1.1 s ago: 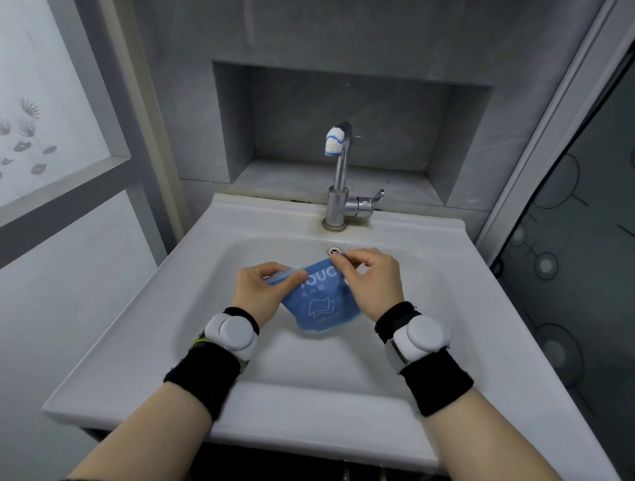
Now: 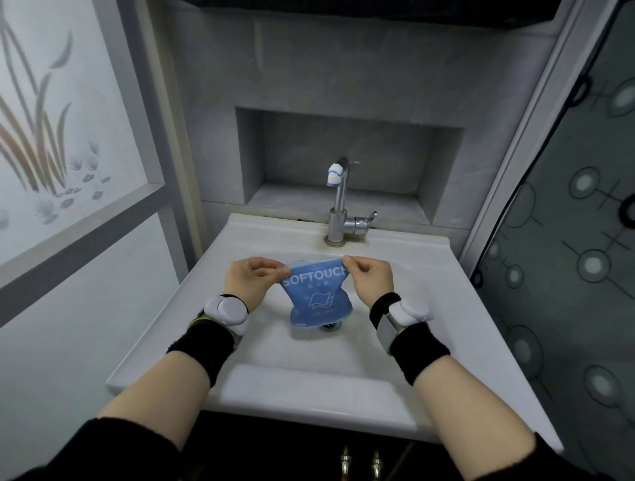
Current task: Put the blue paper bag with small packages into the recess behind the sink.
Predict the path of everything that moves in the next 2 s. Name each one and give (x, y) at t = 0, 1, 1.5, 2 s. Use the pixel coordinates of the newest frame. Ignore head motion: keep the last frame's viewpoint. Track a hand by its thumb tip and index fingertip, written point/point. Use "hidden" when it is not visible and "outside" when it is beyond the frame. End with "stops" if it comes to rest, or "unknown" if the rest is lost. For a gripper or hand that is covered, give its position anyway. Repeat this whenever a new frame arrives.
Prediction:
blue Softouch paper bag: (317, 294) (259, 203) (267, 164) (267, 171)
left hand: (291, 270)/(283, 270) (228, 181)/(228, 185) (245, 159)/(245, 158) (254, 172)/(257, 168)
right hand: (344, 259)/(338, 264) (289, 177)/(282, 190) (293, 196)/(303, 203) (283, 195)/(277, 196)

